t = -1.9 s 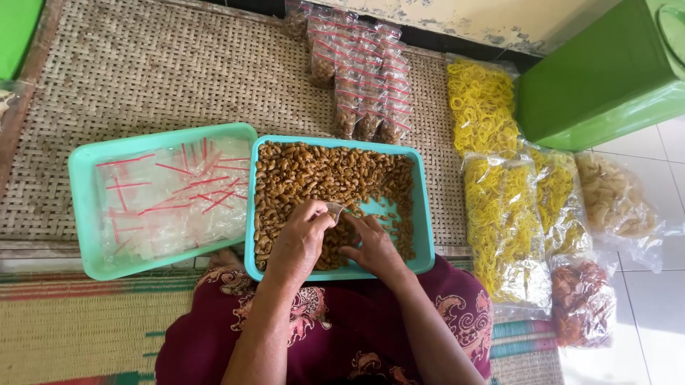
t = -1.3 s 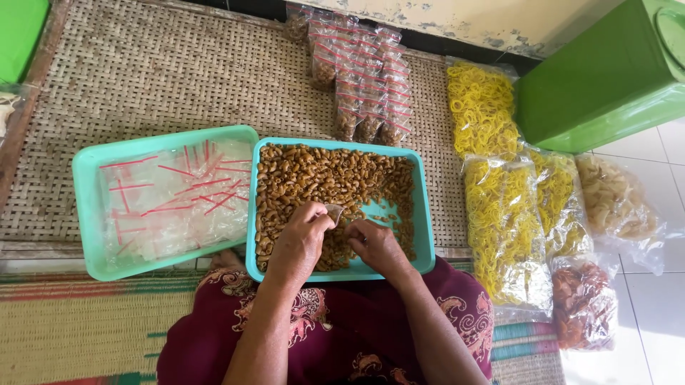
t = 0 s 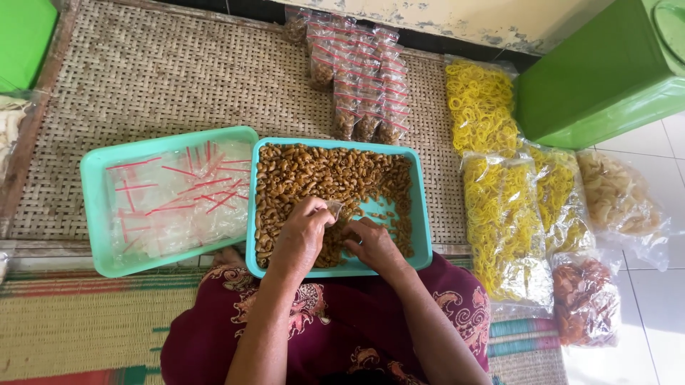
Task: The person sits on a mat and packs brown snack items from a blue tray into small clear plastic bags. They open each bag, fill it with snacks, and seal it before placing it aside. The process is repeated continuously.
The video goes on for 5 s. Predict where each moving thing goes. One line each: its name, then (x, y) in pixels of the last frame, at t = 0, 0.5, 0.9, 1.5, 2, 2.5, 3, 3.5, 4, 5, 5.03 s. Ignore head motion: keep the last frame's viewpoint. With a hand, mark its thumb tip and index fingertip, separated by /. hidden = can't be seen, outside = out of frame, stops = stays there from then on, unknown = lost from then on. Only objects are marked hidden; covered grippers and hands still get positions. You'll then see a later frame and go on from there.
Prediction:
left hand: (324, 221)/(330, 224) (333, 226)/(339, 231) (329, 227)/(335, 231) (326, 225)/(330, 231) (334, 226)/(337, 235) (326, 223)/(330, 229) (325, 224)/(328, 232) stops
right hand: (345, 244)/(342, 234) (347, 218)/(340, 211) (362, 233)/(356, 213) (338, 249)/(337, 235) (344, 217)/(337, 207) (349, 259)/(352, 228) (344, 253)/(342, 244) (342, 216)/(339, 207) (344, 266)/(345, 240) (355, 242)/(354, 238) (356, 238)/(354, 234)

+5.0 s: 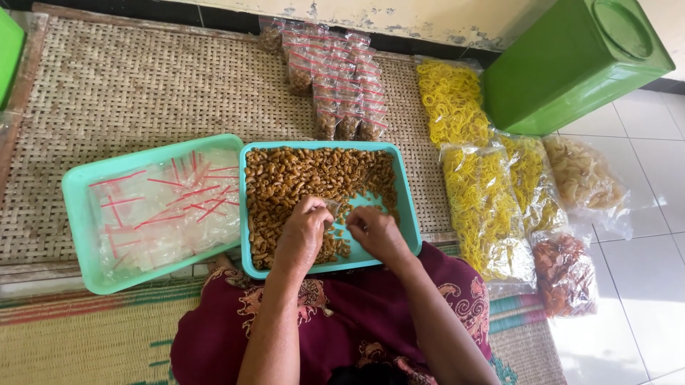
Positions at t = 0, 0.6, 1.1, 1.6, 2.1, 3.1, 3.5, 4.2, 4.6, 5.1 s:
right hand: (349, 228)/(347, 224) (351, 218)/(355, 188) (337, 214)/(335, 204) (338, 201)/(336, 194) (342, 245)/(344, 215) (329, 211)/(327, 199) (352, 229)/(351, 211) (332, 248)/(340, 237) (344, 214)/(344, 211) (354, 241)/(362, 201)

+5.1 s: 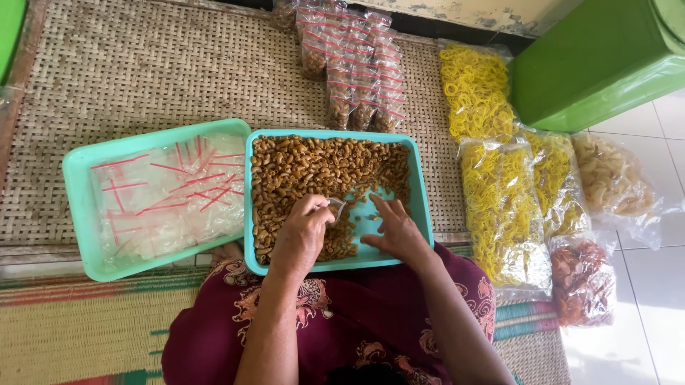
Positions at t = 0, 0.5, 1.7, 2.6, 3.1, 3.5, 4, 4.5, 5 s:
right hand: (362, 239)/(372, 197) (340, 229)/(347, 189) (360, 237)/(364, 198) (341, 213)/(343, 198) (338, 200)/(332, 195) (360, 238)/(366, 196) (339, 223)/(337, 189) (350, 210)/(348, 203) (341, 207)/(331, 187)

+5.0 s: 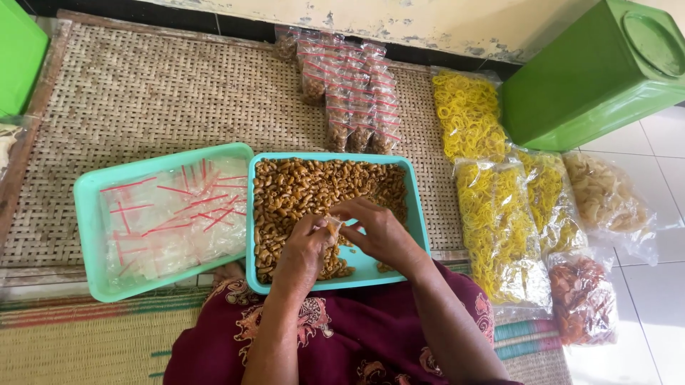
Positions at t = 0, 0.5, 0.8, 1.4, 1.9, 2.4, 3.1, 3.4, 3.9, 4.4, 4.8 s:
small clear zip bag of brown snacks: (332, 229) (333, 228) (334, 228) (334, 230) (334, 229) (334, 229) (338, 232) (342, 238) (342, 229) stops
left hand: (324, 240)/(329, 245) (324, 240)/(328, 244) (325, 240)/(328, 244) (324, 241)/(328, 244) (324, 240)/(330, 244) (325, 238)/(329, 242) (331, 241)/(336, 246) (339, 241)/(343, 231) (354, 239)/(350, 217) (345, 222)/(348, 216) (345, 220)/(348, 216)
right hand: (339, 228)/(328, 209) (341, 257)/(344, 213) (337, 242)/(333, 211) (346, 224)/(344, 215) (355, 230)/(346, 217) (341, 242)/(340, 235) (344, 246)/(340, 235) (354, 237)/(357, 234) (353, 228)/(354, 222) (353, 224)/(350, 210) (349, 221)/(350, 217)

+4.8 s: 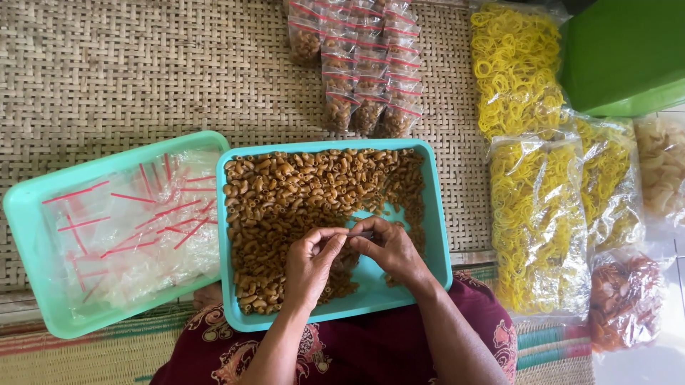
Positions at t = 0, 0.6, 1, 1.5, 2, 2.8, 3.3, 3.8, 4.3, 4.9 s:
small clear zip bag of brown snacks: (345, 248) (340, 255) (339, 256) (356, 207) (304, 50) (303, 62) stops
small clear zip bag: hidden hidden hidden hidden hidden hidden hidden hidden (184, 218) (327, 282)
left hand: (344, 239)/(348, 233) (330, 227)/(348, 229) (330, 227)/(348, 229) (310, 223)/(335, 215) (316, 219)/(338, 211) (313, 219)/(336, 211) (310, 229)/(314, 210) (191, 244)/(183, 224) (159, 235)/(152, 227) (306, 285)/(297, 248)
right hand: (349, 241)/(351, 231) (355, 230)/(352, 235) (351, 234)/(349, 231) (376, 201)/(373, 200) (311, 37)/(315, 42) (314, 54)/(312, 46) (363, 239)/(356, 229) (362, 245)/(358, 236) (358, 250)/(353, 244) (334, 291)/(341, 241)

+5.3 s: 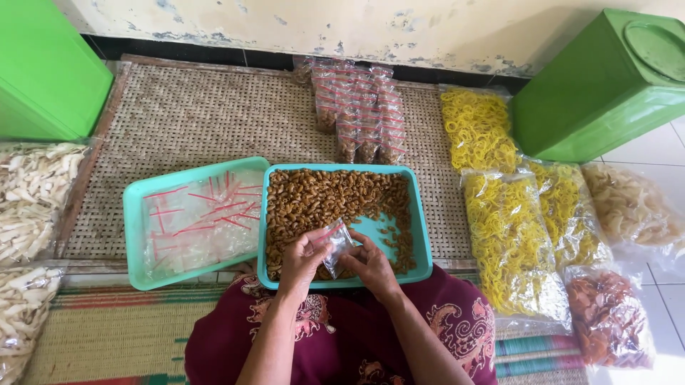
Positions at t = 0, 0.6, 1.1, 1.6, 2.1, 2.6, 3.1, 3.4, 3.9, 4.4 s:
small clear zip bag: (336, 246) (337, 253) (345, 242) (349, 237) (354, 229) (358, 226) (338, 215) (340, 214) (342, 222) (340, 220)
left hand: (333, 245)/(324, 228) (342, 248)/(333, 246) (342, 250)/(336, 242) (344, 236)/(349, 214) (348, 241)/(350, 241) (342, 237)/(348, 239) (327, 224)/(335, 225) (328, 227)/(335, 228) (331, 233)/(338, 232) (326, 231)/(333, 234)
right hand: (338, 258)/(345, 229) (352, 248)/(344, 233) (357, 239)/(358, 235) (361, 236)/(362, 233) (362, 232)/(363, 229) (367, 231)/(363, 216) (331, 270)/(332, 233) (332, 268)/(331, 255) (353, 226)/(350, 221) (362, 246)/(363, 226)

